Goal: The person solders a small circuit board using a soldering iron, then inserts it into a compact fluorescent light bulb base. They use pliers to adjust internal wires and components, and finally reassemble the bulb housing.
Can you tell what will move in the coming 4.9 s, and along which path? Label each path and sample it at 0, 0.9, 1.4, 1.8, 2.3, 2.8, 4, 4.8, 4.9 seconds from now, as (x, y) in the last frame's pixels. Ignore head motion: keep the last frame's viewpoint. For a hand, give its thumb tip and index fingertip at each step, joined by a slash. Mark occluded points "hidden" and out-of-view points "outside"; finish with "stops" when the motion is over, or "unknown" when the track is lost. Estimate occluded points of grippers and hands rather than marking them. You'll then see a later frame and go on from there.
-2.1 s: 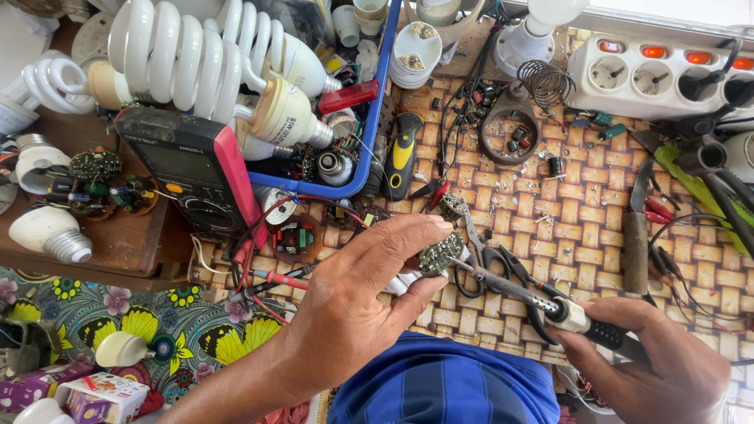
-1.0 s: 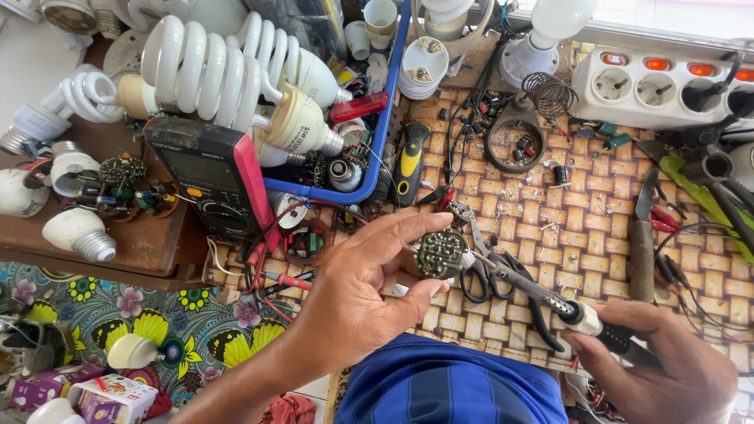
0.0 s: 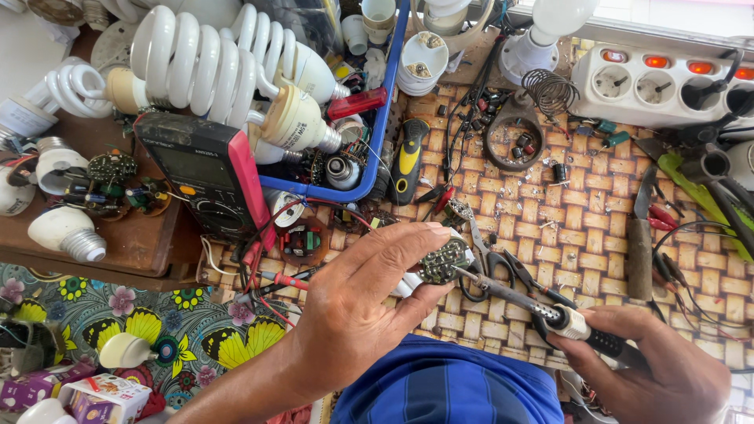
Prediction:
soldering iron with black handle and white collar: (567, 322) (571, 324) (581, 319) (564, 325) (553, 324) stops
round circuit board with purple capacitor: (443, 260) (445, 263) (442, 263) (434, 264) (430, 265) stops
left hand: (445, 280)/(443, 238) (445, 283)/(441, 239) (444, 278)/(438, 241) stops
right hand: (562, 330)/(593, 311) (559, 330)/(602, 314) (569, 338)/(610, 317) (553, 342)/(592, 320) (541, 339)/(575, 320) (535, 342)/(572, 321) (537, 338)/(576, 326) stops

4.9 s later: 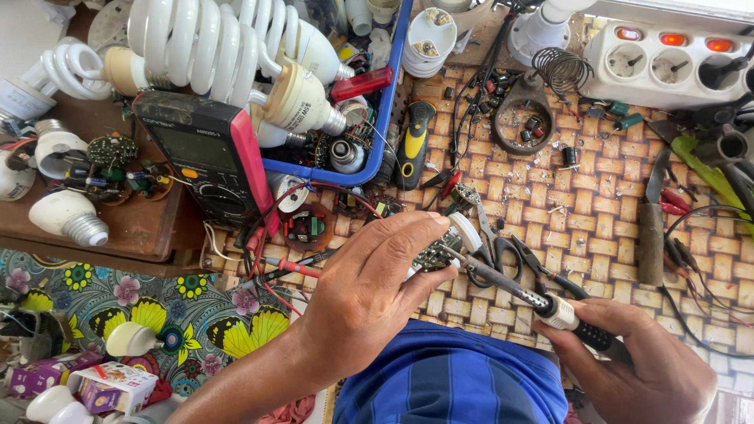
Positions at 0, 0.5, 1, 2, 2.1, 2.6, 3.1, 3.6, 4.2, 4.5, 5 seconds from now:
left hand: (455, 270)/(443, 226) (445, 271)/(445, 227) (435, 265)/(449, 225) (453, 263)/(447, 220) (454, 264)/(449, 220) (450, 263)/(453, 219) (439, 264)/(449, 225) (444, 270)/(446, 223) (449, 273)/(445, 216) (431, 263)/(440, 205) (426, 258)/(444, 209)
right hand: (544, 321)/(587, 308) (547, 321)/(587, 309) (547, 324)/(590, 310) (548, 319)/(591, 304) (548, 321)/(588, 303) (546, 319)/(587, 304) (546, 321)/(589, 309) (551, 317)/(591, 307) (563, 326)/(596, 303) (558, 324)/(587, 302) (557, 323)/(587, 306)

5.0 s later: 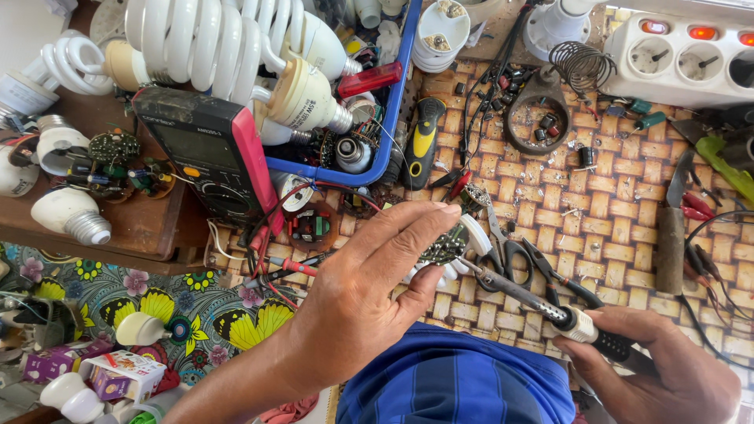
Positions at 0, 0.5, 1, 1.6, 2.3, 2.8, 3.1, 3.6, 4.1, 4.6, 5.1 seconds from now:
soldering iron with black handle and white collar: (576, 324) (571, 323) (569, 321) (567, 319) (564, 319) (564, 320) (564, 320) (583, 319) (600, 308) (620, 237) (590, 209)
round circuit board with purple capacitor: (444, 245) (442, 247) (440, 249) (437, 250) (432, 252) (429, 254) (428, 255) (430, 252) (443, 258) (471, 192) (482, 177)
left hand: (434, 263)/(454, 215) (433, 263)/(448, 217) (438, 268)/(445, 219) (438, 272)/(441, 225) (435, 269)/(435, 227) (437, 272)/(430, 233) (439, 279)/(425, 235) (442, 282)/(424, 229) (454, 301)/(440, 230) (484, 228)/(464, 163) (468, 193)/(468, 156)
right hand: (568, 331)/(600, 314) (561, 333)/(596, 312) (560, 329)/(594, 310) (556, 326)/(598, 313) (560, 333)/(596, 312) (559, 330)/(594, 312) (558, 332)/(595, 313) (584, 330)/(617, 306) (598, 330)/(629, 309) (621, 259)/(644, 228) (594, 217)/(620, 196)

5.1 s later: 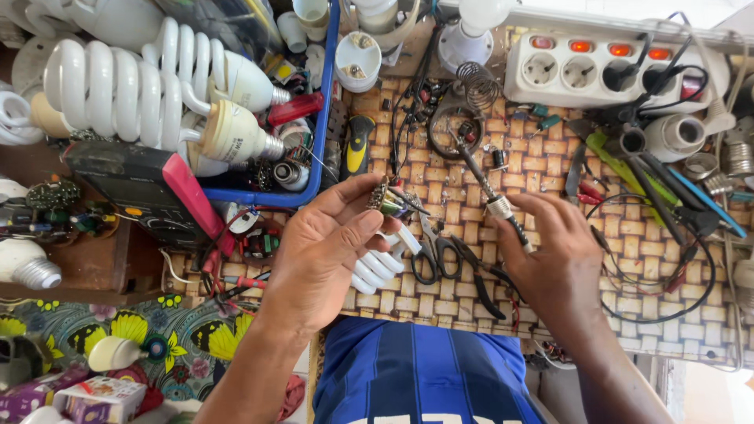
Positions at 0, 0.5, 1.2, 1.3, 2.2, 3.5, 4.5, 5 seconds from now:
round circuit board with purple capacitor: (390, 200) (438, 239) (479, 227) (466, 224) (482, 238) (418, 256) stops
left hand: (375, 218)/(379, 180) (413, 248)/(431, 216) (424, 253)/(425, 224) (409, 240)/(396, 214) (427, 275)/(400, 227) (409, 302)/(405, 230) (411, 287)/(407, 241) (415, 285)/(411, 242)
right hand: (497, 218)/(514, 199) (424, 284)/(448, 215) (454, 252)/(469, 207) (445, 248)/(459, 214) (463, 273)/(471, 220) (414, 291)/(421, 236) (416, 297)/(422, 237) (423, 273)/(424, 241)

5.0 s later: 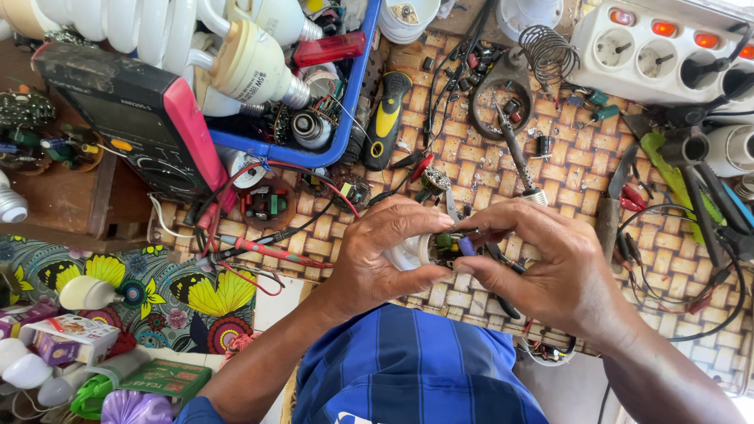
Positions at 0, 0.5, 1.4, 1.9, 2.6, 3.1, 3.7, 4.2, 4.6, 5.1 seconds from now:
round circuit board with purple capacitor: (451, 247) (452, 243) (440, 249) (437, 263) (444, 266) (437, 266) (442, 266) (440, 273) (436, 260) (443, 265)
small white spiral fluorescent tube with round cap: (409, 251) (414, 253) (403, 256) (403, 268) (405, 273) (400, 273) (401, 275) (407, 290) (404, 285) (403, 305)
left hand: (446, 276)/(446, 227) (461, 276)/(447, 221) (445, 275)/(438, 224) (435, 290)/(438, 238) (431, 290)/(447, 245) (430, 292)/(442, 245) (435, 289)/(443, 244) (432, 291)/(443, 253) (426, 281)/(435, 243) (427, 279)/(443, 249)
right hand: (459, 264)/(464, 228) (462, 259)/(476, 228) (494, 248)/(484, 236) (495, 271)/(491, 251) (487, 266)/(487, 257) (485, 270)/(480, 260) (494, 291)/(475, 275) (471, 277)/(478, 265) (477, 277)/(474, 271) (470, 281)/(469, 270)

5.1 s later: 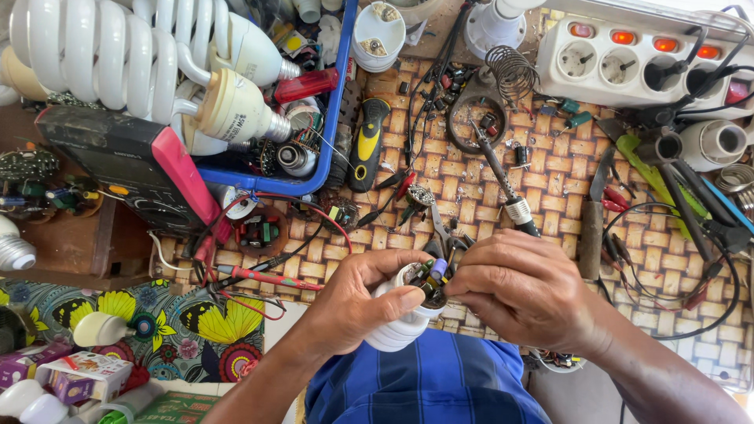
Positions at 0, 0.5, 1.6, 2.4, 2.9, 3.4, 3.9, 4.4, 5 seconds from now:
round circuit board with purple capacitor: (429, 280) (428, 286) (410, 259) (425, 265) (429, 266) (434, 276) (425, 270) (428, 271) (428, 263)
small white spiral fluorescent tube with round cap: (396, 322) (395, 327) (383, 276) (393, 280) (399, 288) (396, 291) (391, 289) (392, 289) (395, 281)
left hand: (417, 294)/(432, 263) (411, 296)/(439, 273) (418, 281)/(412, 240) (430, 292)/(421, 243) (430, 290)/(428, 246) (438, 302)/(428, 251) (435, 293)/(416, 244) (428, 293)/(430, 253) (434, 287)/(424, 248)
right hand: (451, 294)/(451, 284) (455, 297)/(453, 284) (492, 268)/(495, 254) (471, 288)/(468, 276) (473, 290)/(468, 279) (472, 287)/(472, 278) (453, 298)/(459, 287) (456, 287)/(467, 277) (439, 294)/(452, 284)

